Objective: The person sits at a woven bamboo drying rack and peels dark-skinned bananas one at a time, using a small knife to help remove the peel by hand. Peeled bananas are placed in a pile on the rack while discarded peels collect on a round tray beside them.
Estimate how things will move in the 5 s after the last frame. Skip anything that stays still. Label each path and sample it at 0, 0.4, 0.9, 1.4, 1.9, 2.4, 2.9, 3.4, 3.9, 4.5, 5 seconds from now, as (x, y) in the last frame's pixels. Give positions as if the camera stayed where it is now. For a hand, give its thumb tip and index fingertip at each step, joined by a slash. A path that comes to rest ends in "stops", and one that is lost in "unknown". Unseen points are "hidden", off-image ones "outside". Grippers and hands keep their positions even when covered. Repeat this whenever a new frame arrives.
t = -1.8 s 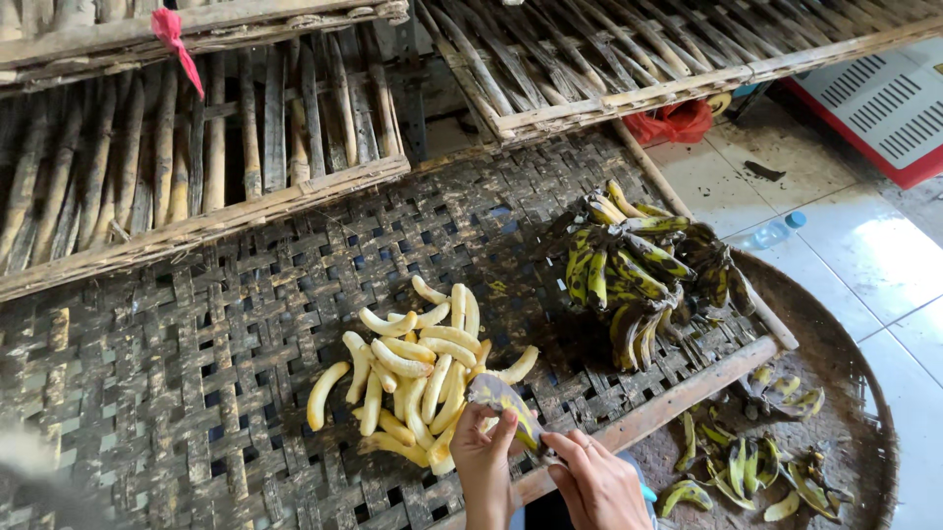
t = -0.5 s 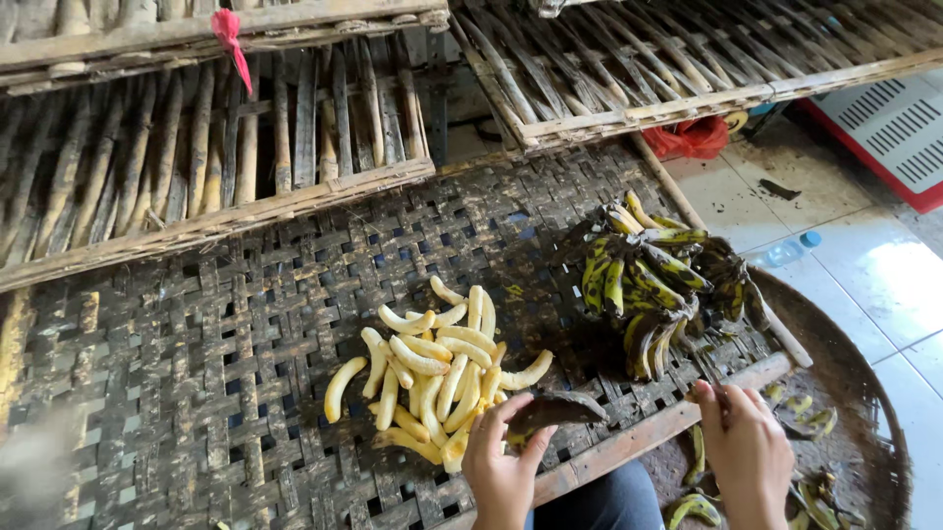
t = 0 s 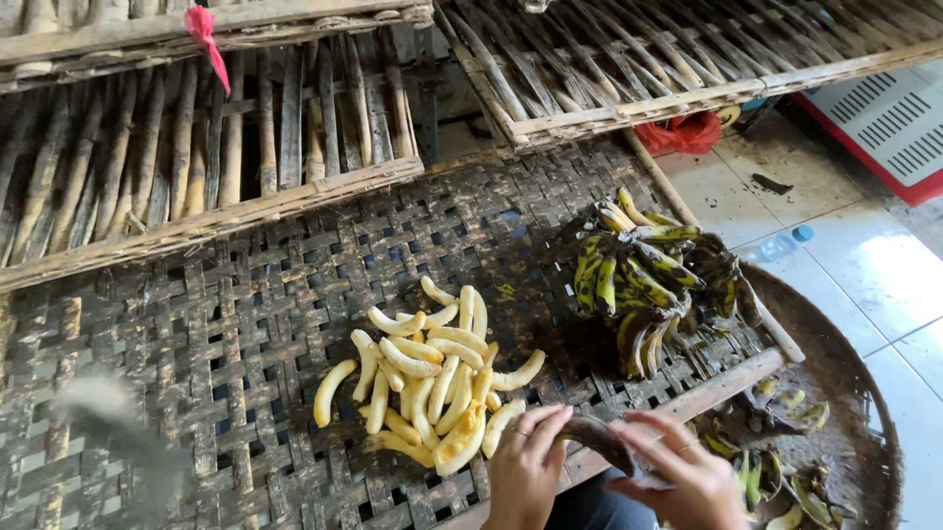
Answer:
small knife with teal handle: (691, 432) (674, 457) (685, 477) (633, 460) (574, 442) (579, 438) (598, 480) hidden hidden hidden (592, 446)
small banana: (592, 436) (600, 437) (524, 406) (533, 413) (524, 407) (521, 401) (520, 409) (399, 366) stops
small banana: hidden hidden hidden hidden hidden hidden hidden hidden hidden (750, 463) (541, 411)
left hand: (561, 439)/(564, 410) (578, 448)/(582, 418) (515, 400)/(521, 378) (533, 415)/(529, 381) (517, 407)/(518, 378) (535, 406)/(524, 383) (529, 413)/(522, 384) (426, 383)/(380, 359) (431, 385)/(402, 358) (540, 437)/(541, 418) (558, 432)/(544, 399)
right hand: (631, 475)/(634, 430) (618, 449)/(619, 422) (662, 446)/(661, 421) (596, 432)/(602, 409) (548, 412)/(549, 401) (567, 398)/(554, 395) (637, 410)/(626, 407) (686, 431)/(716, 408) (696, 403)/(717, 379) (713, 457)/(725, 431) (579, 448)/(583, 404)

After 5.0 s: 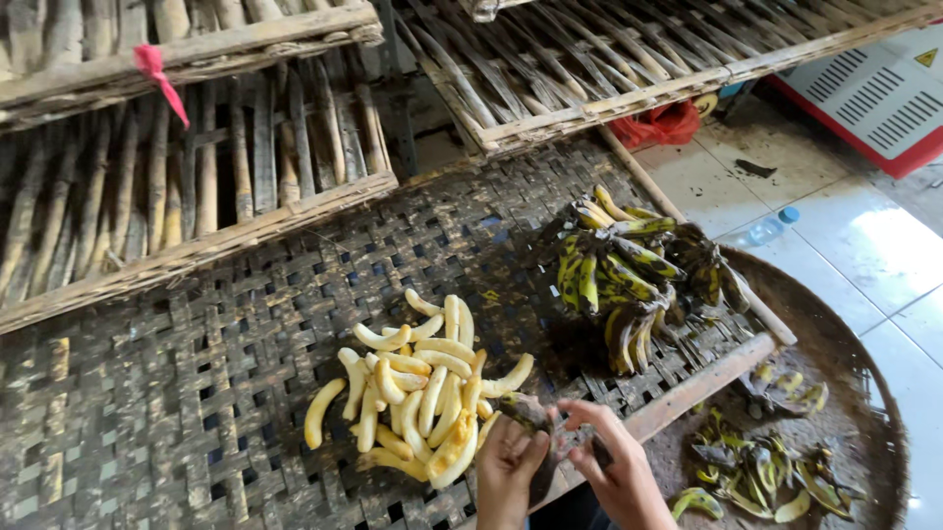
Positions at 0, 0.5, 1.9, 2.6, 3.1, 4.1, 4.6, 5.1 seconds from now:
small knife with teal handle: (586, 446) (563, 468) (572, 481) (560, 457) (626, 368) (603, 484) (629, 384) hidden
small banana: (533, 415) (491, 435) (492, 421) (492, 422) (516, 441) (519, 429) (515, 424) (525, 428)
left hand: (551, 435)/(535, 402) (502, 442)/(490, 407) (484, 417)/(467, 399) (477, 419)/(470, 396) (502, 422)/(521, 421) (495, 401)/(522, 400) (493, 419)/(504, 396) (502, 406)/(516, 405)
right hand: (574, 450)/(574, 404) (527, 455)/(522, 420) (567, 471)/(583, 432) (551, 452)/(554, 430) (633, 387)/(633, 366) (559, 483)/(542, 454) (638, 401)/(632, 379) (668, 463)/(649, 430)

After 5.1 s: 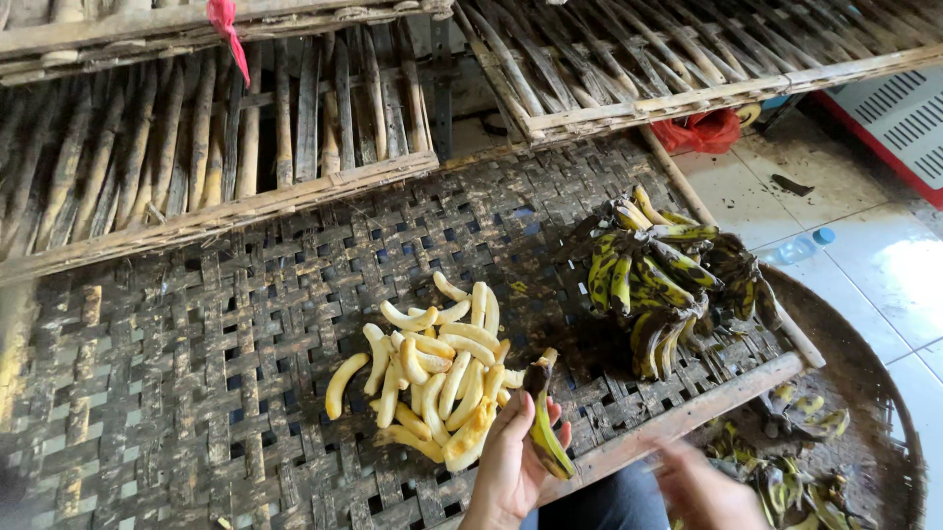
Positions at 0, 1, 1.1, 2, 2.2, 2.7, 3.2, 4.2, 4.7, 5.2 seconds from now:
small knife with teal handle: hidden hidden hidden (601, 436) (595, 436) (774, 428) hidden hidden (745, 498) (615, 453)
small banana: (544, 421) (528, 427) (524, 426) (556, 433) (550, 430) (516, 420) (529, 426) (532, 431) (498, 397) (539, 423)
left hand: (522, 397)/(537, 398) (518, 406)/(523, 380) (512, 403)/(516, 374) (541, 412)/(547, 389) (556, 420)/(544, 391) (509, 399)/(497, 376) (536, 429)/(521, 404) (546, 438)/(522, 412) (474, 395)/(470, 367) (547, 430)/(537, 398)
right hand: (684, 472)/(667, 437) (705, 413)/(706, 385) (782, 405)/(779, 381) (565, 419)/(569, 407) (559, 416)/(560, 402) (754, 440)/(767, 417) (588, 449)/(582, 412) (562, 443)/(552, 413) (736, 472)/(733, 446) (576, 438)/(582, 410)

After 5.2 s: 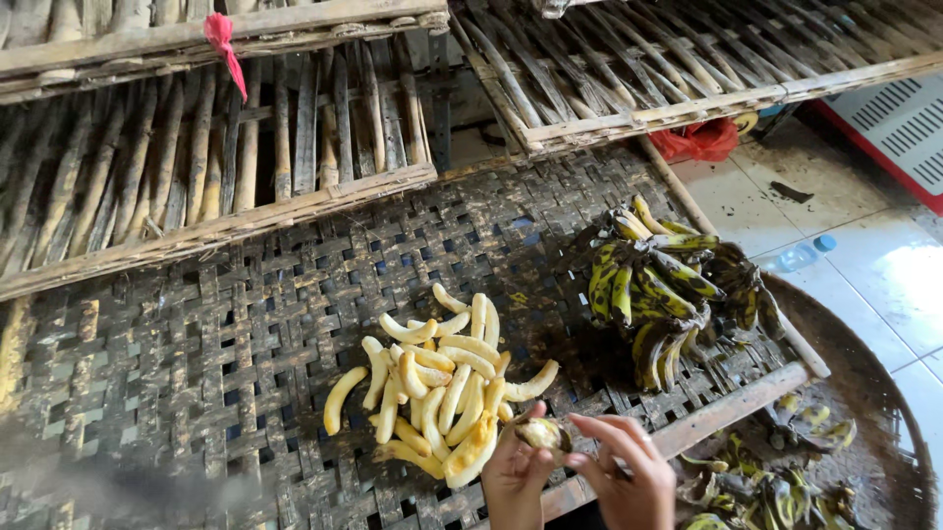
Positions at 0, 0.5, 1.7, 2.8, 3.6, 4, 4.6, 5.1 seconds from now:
small knife with teal handle: (619, 468) (592, 449) hidden hidden hidden hidden outside (673, 487)
small banana: (541, 437) (539, 434) (520, 428) (413, 371) stops
small banana: hidden hidden hidden hidden hidden hidden (713, 472) (639, 493)
left hand: (548, 445)/(538, 411) (540, 434)/(514, 389) (508, 416)/(512, 394) (438, 385)/(400, 349) (450, 407)/(440, 381) (461, 413)/(451, 386) (504, 430)/(504, 409) (618, 500)/(610, 456)
right hand: (579, 452)/(585, 423) (562, 415)/(558, 415) (857, 447)/(860, 442) (717, 461)/(750, 441) (726, 492)/(746, 466) (687, 403)/(707, 393) (706, 438)/(690, 446) (647, 506)/(624, 480)

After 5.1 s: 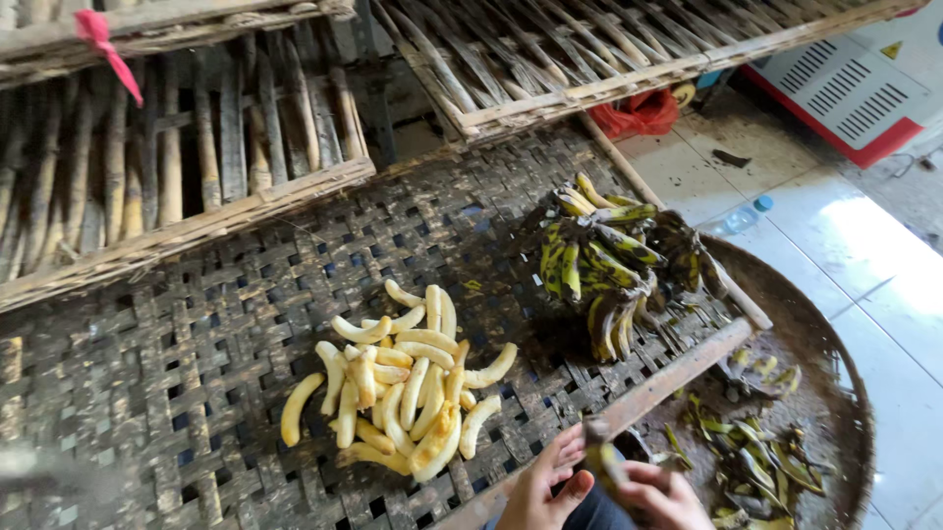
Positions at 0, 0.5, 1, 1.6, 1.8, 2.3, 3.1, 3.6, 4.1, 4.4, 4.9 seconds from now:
small knife with teal handle: (637, 450) (552, 457) (539, 440) (526, 422) (527, 431) outside outside outside outside outside (805, 419)
small banana: (606, 461) (481, 428) (473, 422) (494, 489) outside outside (481, 528) (511, 506) (590, 492) (639, 495) (746, 392)
left hand: (584, 471)/(574, 430) (472, 421)/(462, 402) (465, 418)/(453, 388) (499, 475)/(474, 457) (508, 518)/(499, 509) outside outside/(463, 469) (476, 518)/(489, 453) (561, 474)/(582, 442) (628, 471)/(665, 455) (762, 414)/(753, 409)
right hand: (613, 472)/(592, 450) (546, 450)/(545, 423) (526, 444)/(523, 425) (541, 412)/(524, 409) (540, 430)/(521, 421) outside/(546, 518) outside (592, 518)/(567, 515) outside outside (822, 418)/(800, 423)

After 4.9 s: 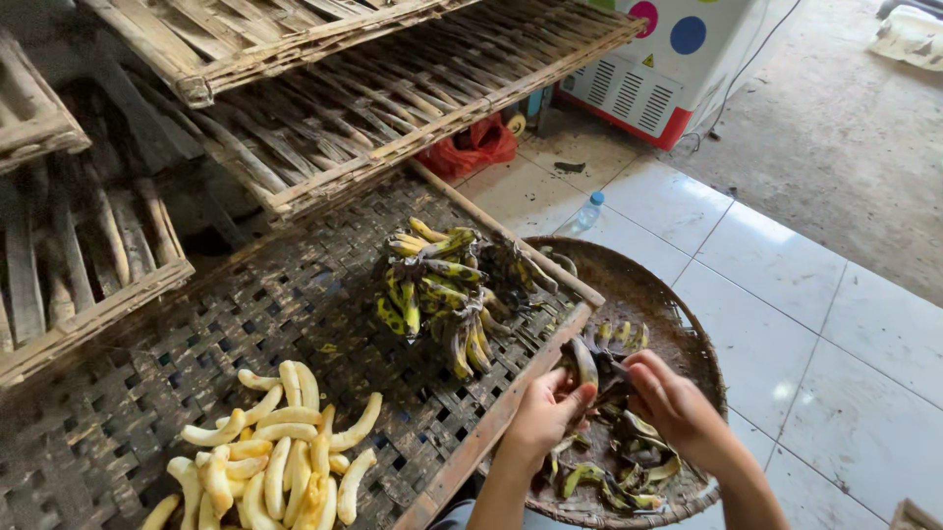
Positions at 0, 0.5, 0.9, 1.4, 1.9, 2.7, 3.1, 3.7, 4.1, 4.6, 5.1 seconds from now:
small knife with teal handle: (626, 375) (640, 362) (598, 378) (600, 371) (603, 368) (637, 361) (648, 366) (636, 361) (651, 367) (607, 389) (580, 405)
small banana: (584, 368) (523, 362) (546, 345) (557, 336) (553, 346) (587, 356) (593, 360) (591, 349) (600, 348) (407, 348) (308, 378)
left hand: (596, 383)/(596, 381) (526, 370)/(530, 360) (564, 355)/(557, 351) (569, 347)/(566, 339) (572, 346)/(555, 339) (592, 354)/(582, 340) (589, 351)/(586, 333) (601, 359)/(598, 343) (609, 356)/(606, 336) (396, 343)/(393, 326) (385, 362)/(348, 362)
right hand: (634, 371)/(626, 380) (625, 365)/(624, 345) (567, 358)/(568, 349) (584, 345)/(585, 340) (578, 348)/(571, 350) (600, 347)/(606, 323) (615, 347)/(611, 331) (604, 355)/(605, 320) (615, 346)/(613, 332) (589, 403)/(593, 386) (547, 424)/(565, 421)

